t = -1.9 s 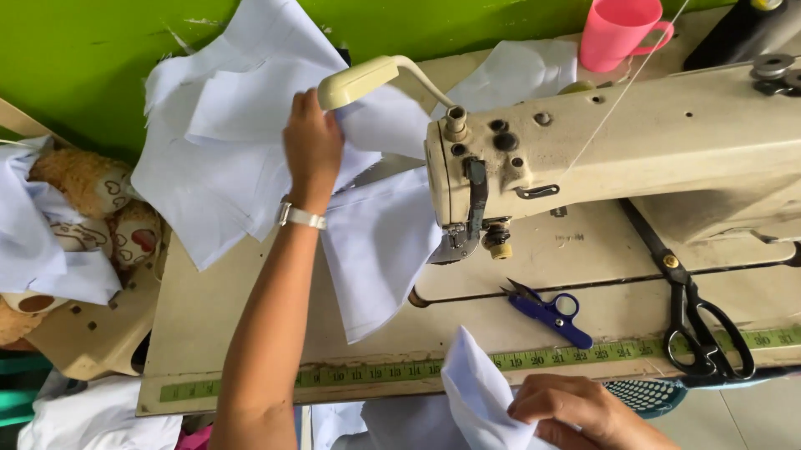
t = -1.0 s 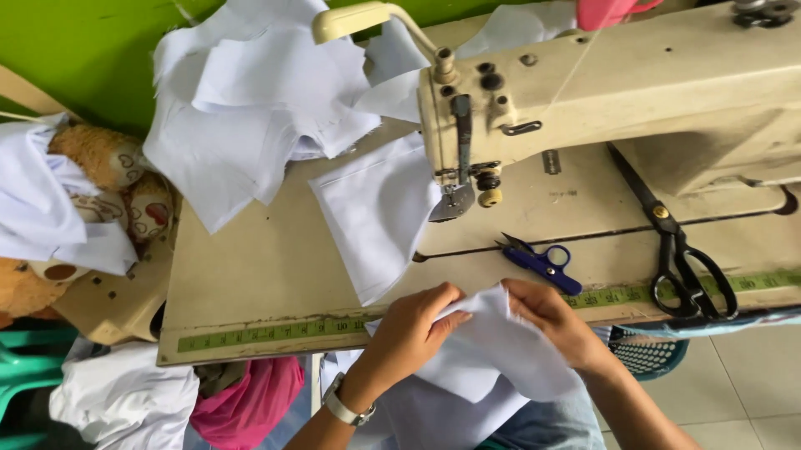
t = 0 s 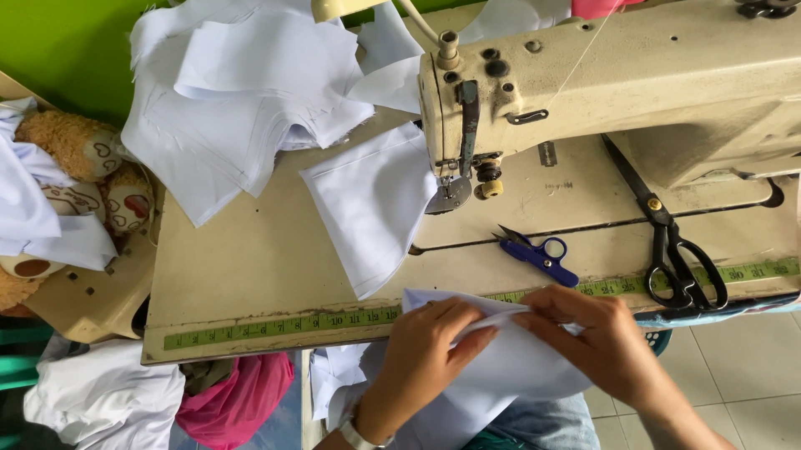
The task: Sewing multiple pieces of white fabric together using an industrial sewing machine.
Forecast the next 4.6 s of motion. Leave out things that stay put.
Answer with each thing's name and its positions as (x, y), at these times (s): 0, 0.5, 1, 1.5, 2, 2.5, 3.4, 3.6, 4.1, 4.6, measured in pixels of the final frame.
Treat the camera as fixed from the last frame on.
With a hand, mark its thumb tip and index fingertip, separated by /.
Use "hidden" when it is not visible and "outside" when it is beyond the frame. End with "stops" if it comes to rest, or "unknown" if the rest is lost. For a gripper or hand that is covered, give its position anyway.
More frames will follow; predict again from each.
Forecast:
white fabric sleeve piece: (507, 356) (415, 337) (410, 300) (410, 281) (410, 275) (389, 274) (384, 247) (386, 243) (382, 240) (390, 240)
white fabric sleeve piece: (369, 206) (369, 206) (369, 206) (375, 164) (370, 157) stops
left hand: (492, 333)/(479, 325) (348, 288)/(334, 268) (458, 271)/(458, 248) (380, 192)/(369, 178) (407, 215)/(418, 197) (447, 256)/(450, 230) (450, 233)/(452, 203) (450, 230)/(451, 200) (446, 239)/(454, 221) (449, 262)/(449, 273)
right hand: (528, 325)/(524, 312) (504, 272)/(505, 274) (472, 242)/(482, 244) (460, 222)/(467, 220) (457, 221)/(463, 217) (459, 219)/(463, 220) (479, 215)/(457, 202) (477, 211)/(455, 199) (503, 277)/(477, 265) (491, 296)/(471, 280)

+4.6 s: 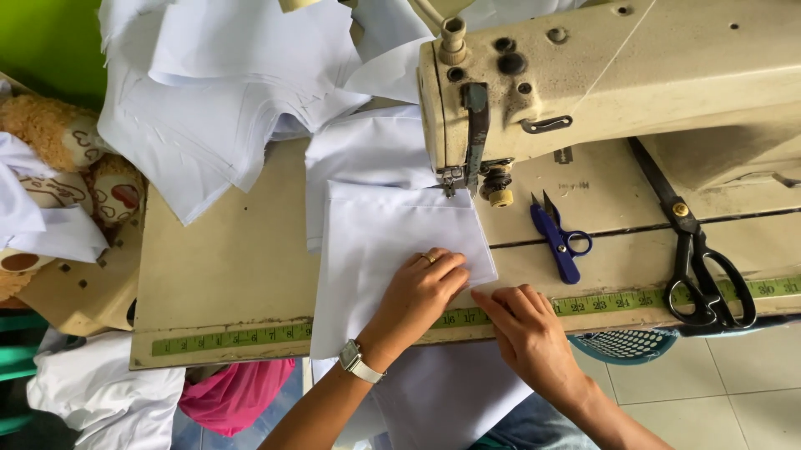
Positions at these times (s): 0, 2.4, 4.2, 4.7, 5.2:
white fabric sleeve piece: (388, 247) (379, 247) (380, 169) (375, 163) (373, 156)
left hand: (452, 273)/(453, 287) (469, 236)/(464, 197) (421, 213)/(439, 202) (418, 202)/(434, 194) (419, 200)/(434, 192)

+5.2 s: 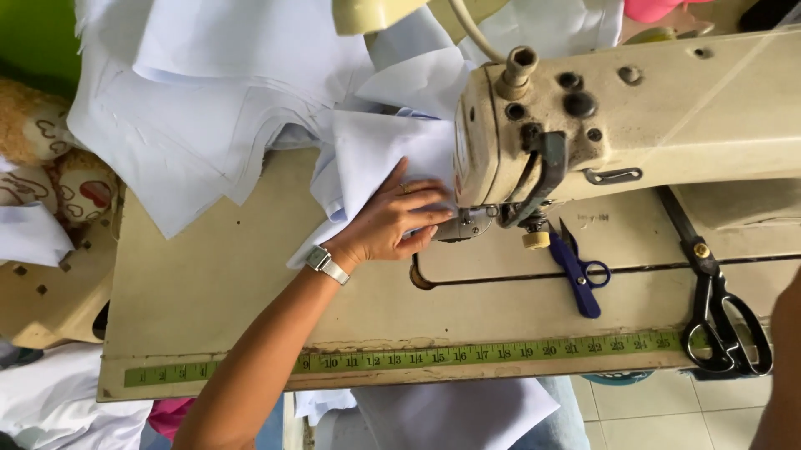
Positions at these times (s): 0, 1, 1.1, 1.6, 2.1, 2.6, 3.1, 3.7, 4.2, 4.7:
blue thread snips: (574, 271) (404, 253) (417, 268) (536, 308) (628, 286) (668, 354) (522, 357) (426, 344) (518, 320) (615, 331)
white fabric sleeve piece: (378, 169) (333, 304) (333, 307) (165, 49) (148, 80) stops
white fabric sleeve piece: (325, 181) (204, 336) (202, 344) outside hidden hidden hidden hidden hidden hidden
white fabric sleeve piece: (417, 75) (417, 75) (417, 75) (417, 75) (369, 114) (306, 339) (287, 317) (269, 328) (291, 395) outside
left hand: (435, 227)/(452, 219) (319, 252)/(291, 248) (302, 262)/(272, 261) outside (266, 116)/(284, 67) outside/(217, 409) (368, 346)/(372, 346) (365, 358)/(368, 365) (365, 439)/(361, 430) outside
right hand: (763, 265)/(762, 238) (405, 265)/(405, 245) (415, 278)/(416, 259) (520, 312)/(532, 278) (609, 295)/(630, 261) (425, 331)/(420, 306) (495, 339)/(504, 307) (415, 325)/(416, 312) (497, 309)/(507, 279) outside

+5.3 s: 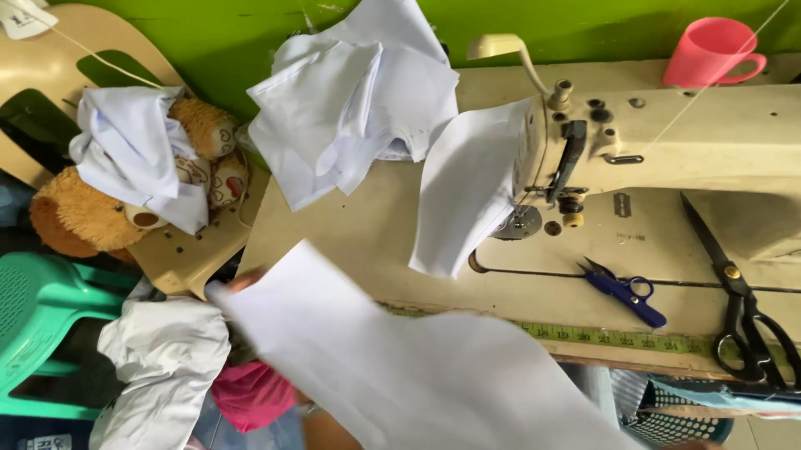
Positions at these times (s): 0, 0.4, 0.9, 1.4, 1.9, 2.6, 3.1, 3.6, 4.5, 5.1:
white fabric sleeve piece: (419, 369) (492, 358) (520, 361) (609, 347) (543, 358) (491, 319) (459, 304) (457, 287) (453, 281) (451, 263)
white fabric sleeve piece: (467, 185) (467, 185) (467, 185) (467, 185) (430, 64) (386, 95) stops
left hand: (217, 326)/(224, 307) (421, 271)/(419, 250) (511, 281)/(537, 259) (459, 300)/(456, 308) (399, 48)/(403, 32) (421, 265)/(431, 260) (415, 233)/(413, 223) (513, 284)/(518, 257) (513, 287)/(522, 255) (511, 267)/(520, 235)
right hand: (553, 441)/(552, 373) (510, 297)/(502, 285) (563, 307)/(558, 299) (681, 326)/(688, 319) (581, 354)/(574, 354) (542, 284)/(545, 291) (528, 271)/(533, 272) (522, 256)/(529, 255) (530, 250)/(537, 248) (526, 224)/(538, 228)

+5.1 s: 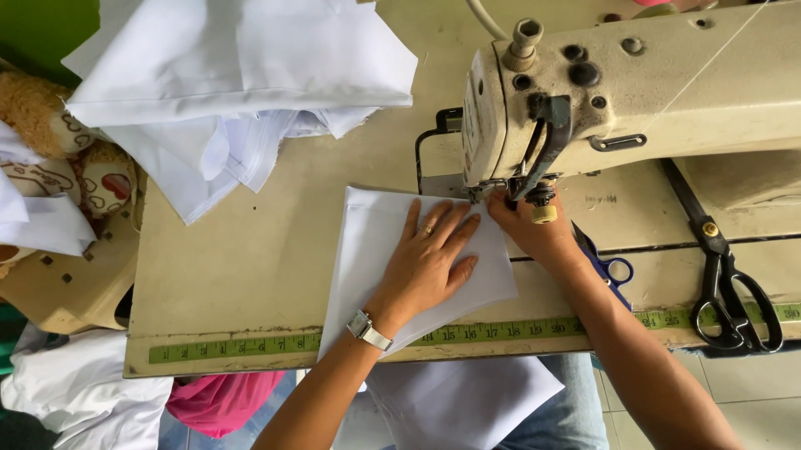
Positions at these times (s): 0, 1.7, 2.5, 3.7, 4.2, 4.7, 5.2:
white fabric sleeve piece: (400, 262) (405, 253) (408, 259) (397, 206) (392, 177) (393, 163) (395, 154)
left hand: (473, 257)/(479, 217) (476, 248)/(488, 218) (498, 312)/(491, 306) (458, 266)/(477, 249) (450, 228)/(470, 216) (447, 212)/(470, 202) (456, 191)/(470, 192)

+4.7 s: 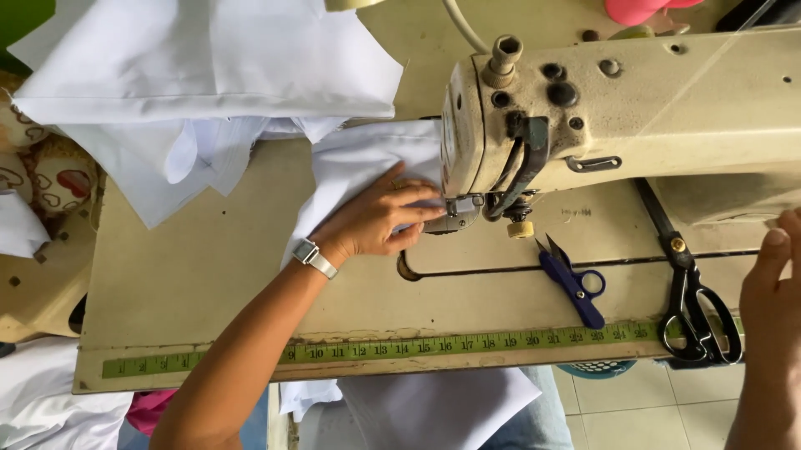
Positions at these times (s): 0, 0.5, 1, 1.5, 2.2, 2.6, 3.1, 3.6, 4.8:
blue thread snips: (571, 284) (571, 284) (550, 276) (392, 243) (355, 280) (467, 272) (525, 288) stops
white fabric sleeve piece: (365, 172) (367, 163) (367, 231) (333, 338) (384, 356) (374, 339) (372, 344) (368, 315) hidden
white fabric sleeve piece: (210, 63) (210, 63) (210, 63) (210, 63) (210, 63) (210, 63) (210, 63) (188, 250) outside
left hand: (420, 223)/(443, 214) (429, 203)/(444, 205) (368, 134)/(362, 132) (254, 274)/(249, 274) (301, 262)/(309, 266) (280, 260)/(286, 268) (262, 319)/(251, 296) (35, 257)/(34, 249) (165, 422)/(183, 425)
right hand: (773, 235)/(774, 221) (675, 254)/(678, 231) (539, 288)/(553, 256) (404, 259)/(403, 239) (355, 295)/(356, 273) (458, 281)/(470, 261) (572, 356)/(562, 340) (378, 388)/(350, 368) unknown

